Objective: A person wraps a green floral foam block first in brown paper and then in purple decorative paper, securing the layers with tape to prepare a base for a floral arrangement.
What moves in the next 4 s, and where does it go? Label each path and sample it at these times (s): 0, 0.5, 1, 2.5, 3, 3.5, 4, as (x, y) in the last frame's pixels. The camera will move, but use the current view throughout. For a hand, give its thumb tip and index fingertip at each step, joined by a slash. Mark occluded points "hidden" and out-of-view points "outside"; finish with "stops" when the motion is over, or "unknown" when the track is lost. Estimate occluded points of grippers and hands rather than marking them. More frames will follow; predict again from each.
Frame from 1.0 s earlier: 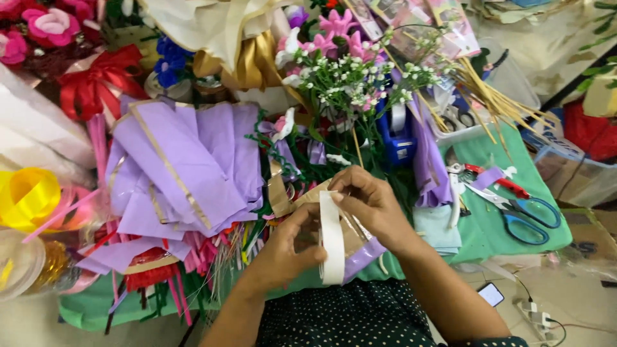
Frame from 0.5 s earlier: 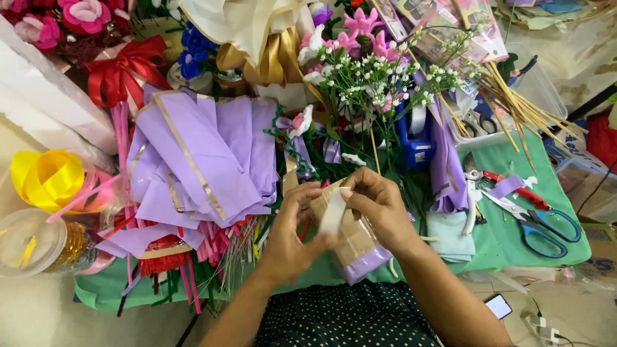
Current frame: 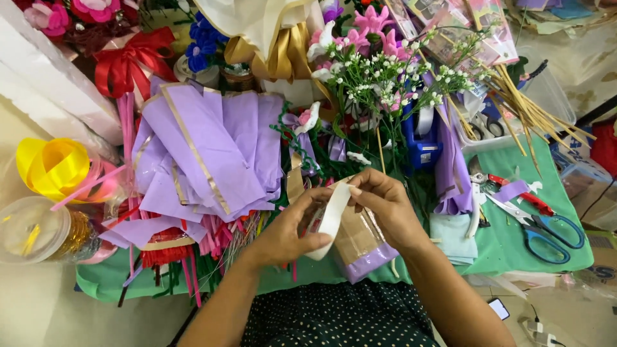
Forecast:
roll of white tape: (326, 224) (307, 223) (312, 226) (309, 218) (311, 202) (315, 200) (315, 206)
left hand: (332, 243)/(334, 193) (311, 223)/(322, 196) (311, 222)/(322, 199) (314, 214)/(324, 195) (329, 182)/(323, 189) (334, 178)/(323, 192) (336, 182)/(325, 192)
right hand: (351, 191)/(348, 189) (349, 195)/(347, 191) (347, 198)/(346, 197) (343, 186)/(343, 184) (354, 185)/(353, 182) (358, 185)/(358, 183) (360, 189)/(361, 187)

